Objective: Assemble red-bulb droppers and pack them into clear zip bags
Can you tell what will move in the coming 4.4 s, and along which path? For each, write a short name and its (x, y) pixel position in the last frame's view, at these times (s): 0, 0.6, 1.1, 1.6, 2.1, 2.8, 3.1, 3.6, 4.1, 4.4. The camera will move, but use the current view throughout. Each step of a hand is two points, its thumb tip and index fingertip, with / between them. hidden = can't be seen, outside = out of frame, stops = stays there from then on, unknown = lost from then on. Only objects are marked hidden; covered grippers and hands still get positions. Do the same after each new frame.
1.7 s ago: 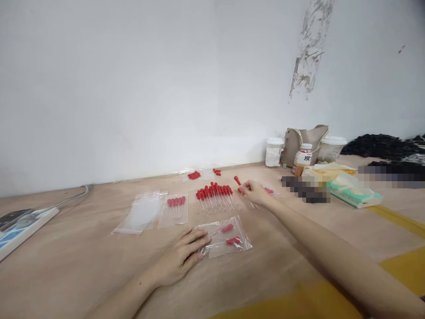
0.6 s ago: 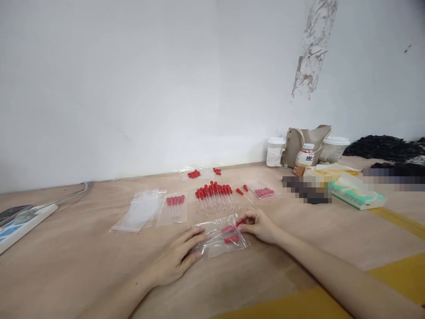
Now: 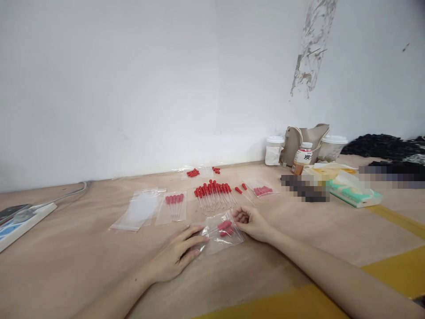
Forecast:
red-bulb dropper: (244, 196) (242, 195) (246, 198) (242, 206) (240, 208) (226, 223) (218, 225) hidden hidden hidden
red-bulb dropper: (249, 193) (249, 193) (249, 193) (249, 193) (249, 193) (249, 193) (249, 193) (248, 191) (247, 190) (245, 205)
right hand: (233, 226)/(234, 220) (246, 194)/(245, 192) (244, 190)/(242, 182) (244, 201)/(246, 194) (241, 203)/(249, 200) (232, 224)/(233, 219) (230, 225)/(227, 222) (249, 192)/(246, 191) (246, 186)/(247, 176) (245, 202)/(252, 194)

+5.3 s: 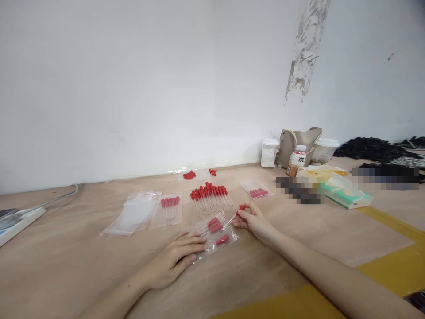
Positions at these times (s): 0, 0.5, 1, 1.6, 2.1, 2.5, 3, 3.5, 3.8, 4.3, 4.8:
clear zip bag: (214, 236) (216, 236) (219, 235) (235, 229) (253, 190) (247, 195) (243, 196) (238, 197) stops
clear zip bag: hidden hidden hidden hidden hidden hidden (134, 213) (136, 211) (134, 212) (198, 243) (201, 249)
red-bulb dropper: (234, 216) (224, 232) (217, 238) hidden hidden hidden hidden hidden hidden hidden hidden
red-bulb dropper: hidden hidden hidden hidden hidden hidden hidden hidden (229, 197) (232, 197) (243, 199)
left hand: (196, 256)/(210, 248) (196, 257)/(210, 247) (195, 257)/(209, 246) (193, 255)/(205, 241) (193, 256)/(205, 244) (193, 257)/(204, 245) (173, 223)/(176, 223) (140, 214)/(141, 219) (132, 209)/(134, 215) (204, 267)/(209, 240) (190, 270)/(204, 251)
right hand: (236, 210)/(241, 208) (230, 235)/(229, 228) (229, 220)/(232, 221) (240, 214)/(246, 214) (258, 188)/(264, 190) (252, 198)/(258, 201) (233, 199)/(233, 198) (229, 198)/(227, 195) (223, 198)/(226, 196) (225, 196)/(229, 192) (241, 198)/(239, 188)

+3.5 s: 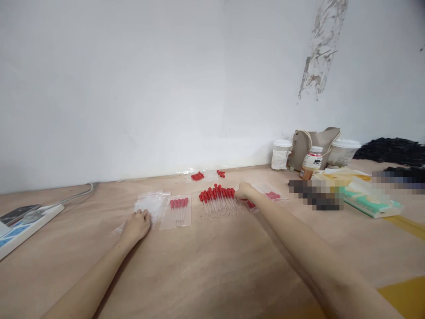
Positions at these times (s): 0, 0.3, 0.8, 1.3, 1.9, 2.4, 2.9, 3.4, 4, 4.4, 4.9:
clear zip bag: (146, 211) (145, 213) (210, 249) (213, 256) (220, 264) (224, 258) (222, 252) (220, 247) (220, 250) (221, 243) (222, 243)
red-bulb dropper: hidden (239, 200) (242, 201) (254, 203) (263, 212) (254, 218) (251, 218) (241, 227) (227, 245) (225, 248) (224, 248)
left hand: (150, 214)/(151, 219) (143, 209)/(144, 215) (215, 273)/(220, 245) (200, 275)/(215, 256) (213, 294)/(237, 273) (216, 277)/(226, 248) unknown
right hand: (239, 200)/(237, 198) (233, 201)/(236, 199) (234, 198)/(239, 195) (252, 202)/(250, 191) (258, 204)/(260, 195) (255, 206)/(258, 204) (254, 206)/(259, 204) (245, 216)/(250, 215) (239, 242)/(240, 234) (239, 237)/(238, 246) (241, 226)/(239, 231)

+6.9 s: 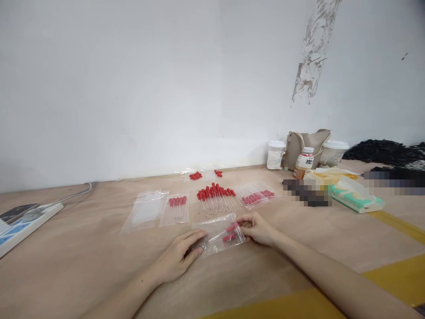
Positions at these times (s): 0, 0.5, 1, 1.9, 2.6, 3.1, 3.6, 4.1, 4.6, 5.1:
red-bulb dropper: hidden hidden hidden (234, 199) (234, 199) (245, 198) (248, 212) (245, 216) (226, 231) (218, 233)
left hand: (201, 248)/(210, 233) (201, 248)/(211, 237) (203, 250)/(215, 240) (203, 250)/(211, 234) (201, 248)/(212, 239) (201, 251)/(212, 240) (201, 250)/(212, 240) (202, 250)/(212, 239) (201, 250)/(211, 234) (201, 251)/(212, 237)
right hand: (234, 229)/(233, 229) (240, 213)/(239, 214) unknown

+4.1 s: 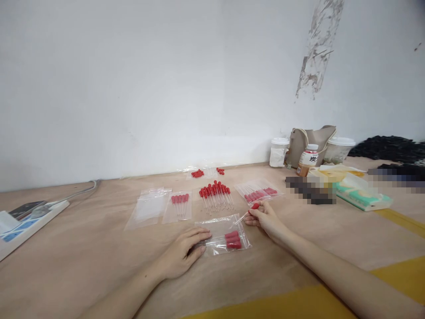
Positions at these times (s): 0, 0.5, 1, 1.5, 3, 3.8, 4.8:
red-bulb dropper: (247, 214) (228, 228) (221, 231) hidden hidden hidden hidden
red-bulb dropper: hidden hidden hidden (230, 197) (232, 225) (224, 224) hidden
right hand: (248, 211)/(254, 207) (239, 228)/(237, 224) (241, 218)/(237, 210) (227, 195)/(227, 190) (238, 225)/(238, 224) (233, 220)/(233, 217) (231, 217)/(234, 222)

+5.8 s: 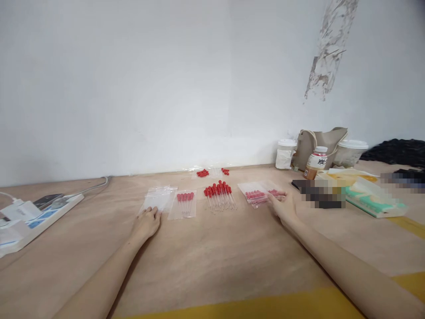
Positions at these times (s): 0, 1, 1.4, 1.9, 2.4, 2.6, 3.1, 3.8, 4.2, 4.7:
clear zip bag: (152, 205) (220, 232) (220, 233) (225, 233) stops
red-bulb dropper: hidden (231, 195) (238, 190) (260, 207) (249, 214) (241, 223) (240, 222) (234, 228) (230, 230) (229, 234)
left hand: (160, 212)/(159, 210) (206, 255)/(214, 237) (206, 251)/(216, 237) (207, 252)/(215, 236) (206, 252)/(212, 229) (207, 252)/(213, 229) (207, 254)/(220, 245) (208, 253)/(222, 244) unknown
right hand: (269, 194)/(275, 192) (229, 192)/(229, 192) (234, 188)/(235, 190) (259, 200)/(264, 193) (255, 204)/(258, 206) (249, 218)/(252, 217) (250, 220)/(250, 219) (242, 232)/(243, 227) (237, 236)/(235, 231) (236, 234)/(234, 233)

